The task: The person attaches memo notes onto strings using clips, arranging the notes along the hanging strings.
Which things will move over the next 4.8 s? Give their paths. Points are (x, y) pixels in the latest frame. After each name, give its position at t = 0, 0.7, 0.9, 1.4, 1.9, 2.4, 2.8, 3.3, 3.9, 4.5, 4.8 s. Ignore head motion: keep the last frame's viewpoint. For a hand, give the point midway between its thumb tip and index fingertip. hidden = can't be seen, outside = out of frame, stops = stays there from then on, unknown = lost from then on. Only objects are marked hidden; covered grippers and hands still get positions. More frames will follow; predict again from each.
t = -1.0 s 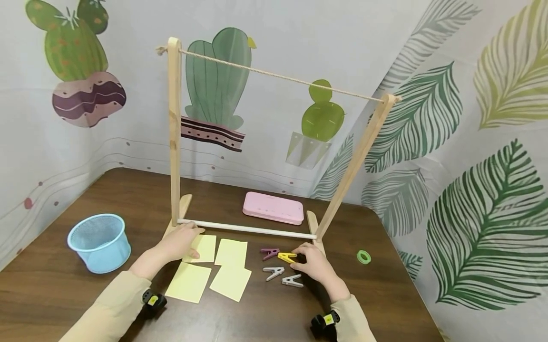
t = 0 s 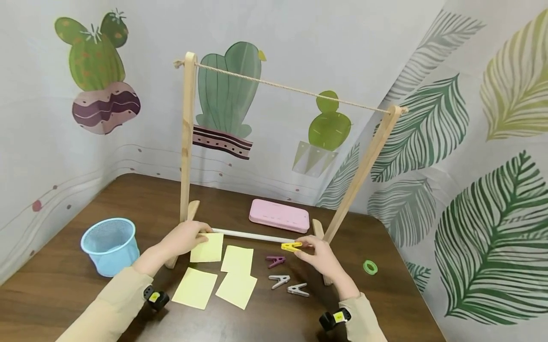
yellow memo note: (207, 248) (219, 202) (218, 187) (221, 145) (221, 112) (222, 99) stops
yellow clothespin: (291, 246) (286, 204) (282, 192) (263, 138) (240, 79) (229, 49) (228, 55) (226, 62) (223, 70) stops
left hand: (210, 236) (211, 197) (209, 183) (207, 141) (204, 105) (205, 91) stops
right hand: (296, 248) (293, 201) (289, 191) (270, 136) (246, 71) (234, 35) (233, 41) (231, 48) (225, 55) (222, 49) (226, 47)

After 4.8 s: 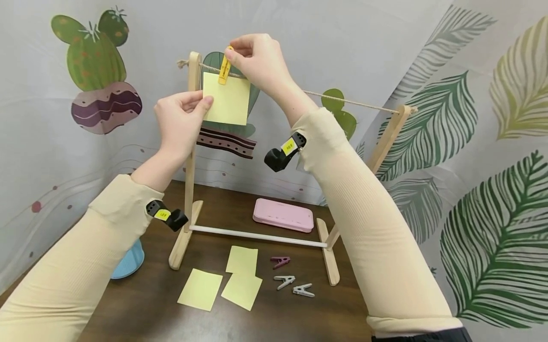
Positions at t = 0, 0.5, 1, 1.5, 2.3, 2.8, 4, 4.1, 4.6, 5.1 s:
left hand: (210, 92) (208, 100) (214, 121) (226, 167) (241, 222) (243, 238) (242, 255) stops
right hand: (228, 46) (252, 38) (280, 99) (286, 154) (285, 221) (286, 240) (279, 261) (278, 262) stops

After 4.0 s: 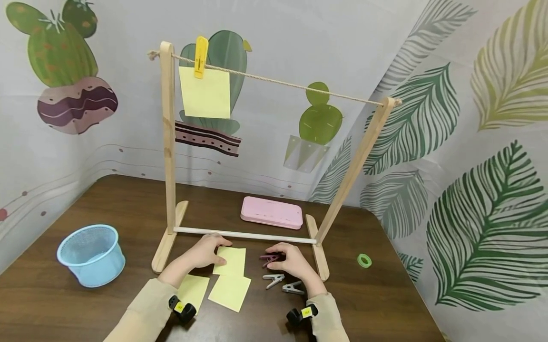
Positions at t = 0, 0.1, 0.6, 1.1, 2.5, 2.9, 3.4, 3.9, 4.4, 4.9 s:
yellow memo note: (230, 261) (230, 261) (229, 260) (229, 259) (223, 253) (225, 251) (230, 242) (238, 213) (246, 182) (252, 161)
purple clothespin: (271, 258) (271, 258) (270, 259) (270, 258) (272, 250) (272, 245) (276, 239) (274, 213) (271, 188) (278, 144)
left hand: (229, 255) (229, 255) (230, 256) (228, 255) (221, 241) (223, 240) (226, 231) (229, 206) (235, 176) (240, 155)
right hand: (267, 259) (267, 260) (265, 262) (264, 263) (266, 254) (266, 246) (269, 239) (268, 216) (266, 189) (275, 146)

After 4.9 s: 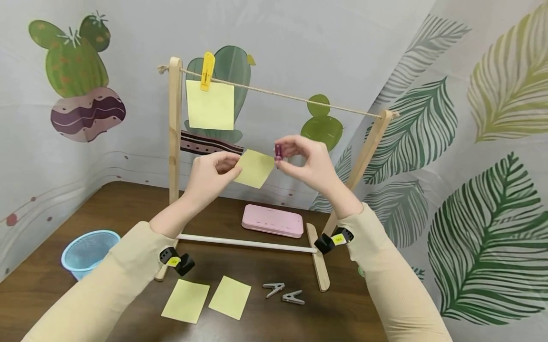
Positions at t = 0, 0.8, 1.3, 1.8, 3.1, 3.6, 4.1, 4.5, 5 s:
yellow memo note: (254, 168) (265, 124) (263, 116) (261, 116) (257, 118) (257, 119) (259, 117) (259, 116) (258, 113)
purple clothespin: (279, 152) (275, 89) (273, 70) (267, 73) (262, 90) (261, 92) (261, 89) stops
left hand: (243, 162) (251, 118) (246, 109) (245, 111) (240, 113) (240, 114) (241, 118) (240, 122) (235, 132)
right hand: (276, 154) (276, 82) (276, 58) (269, 61) (261, 79) (258, 80) (259, 76) (263, 68) (274, 76)

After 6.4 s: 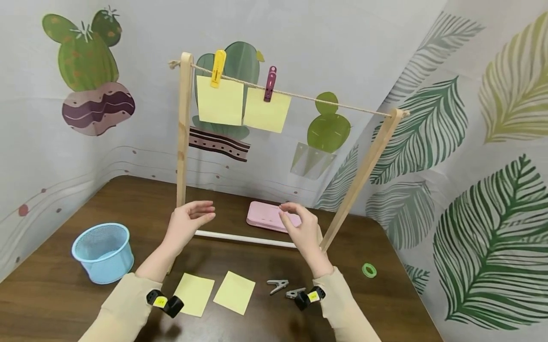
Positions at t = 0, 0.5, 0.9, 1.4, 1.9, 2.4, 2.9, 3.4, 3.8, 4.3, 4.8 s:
yellow memo note: (193, 294) (193, 294) (193, 294) (193, 294) (193, 294) (193, 294) (196, 289) (198, 284) (199, 281) stops
left hand: (214, 209) (217, 231) (216, 236) (219, 254) (217, 271) (213, 285) (212, 281) (213, 276) (214, 272) (217, 270) (210, 278)
right hand: (281, 209) (278, 232) (277, 239) (276, 248) (274, 264) (273, 279) (271, 287) stops

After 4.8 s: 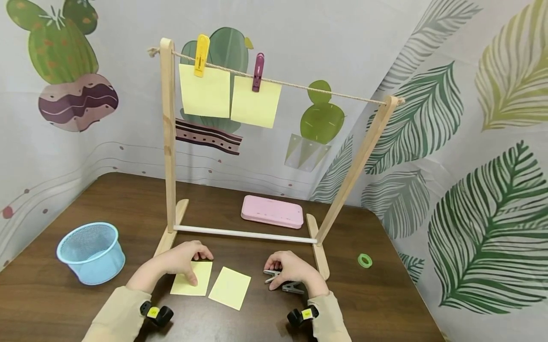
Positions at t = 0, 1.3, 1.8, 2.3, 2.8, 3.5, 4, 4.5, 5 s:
yellow memo note: (192, 278) (190, 278) (191, 275) (191, 274) (191, 274) (193, 273) (208, 253) (226, 221) (257, 188)
grey clothespin: (272, 275) (272, 275) (272, 274) (272, 273) (270, 269) (268, 259) (266, 244) (272, 204) (289, 154)
left hand: (204, 275) (202, 274) (203, 269) (202, 268) (202, 266) (204, 263) (215, 239) (228, 208) (258, 175)
right hand: (269, 281) (268, 281) (268, 280) (267, 279) (267, 275) (265, 266) (263, 247) (268, 207) (286, 157)

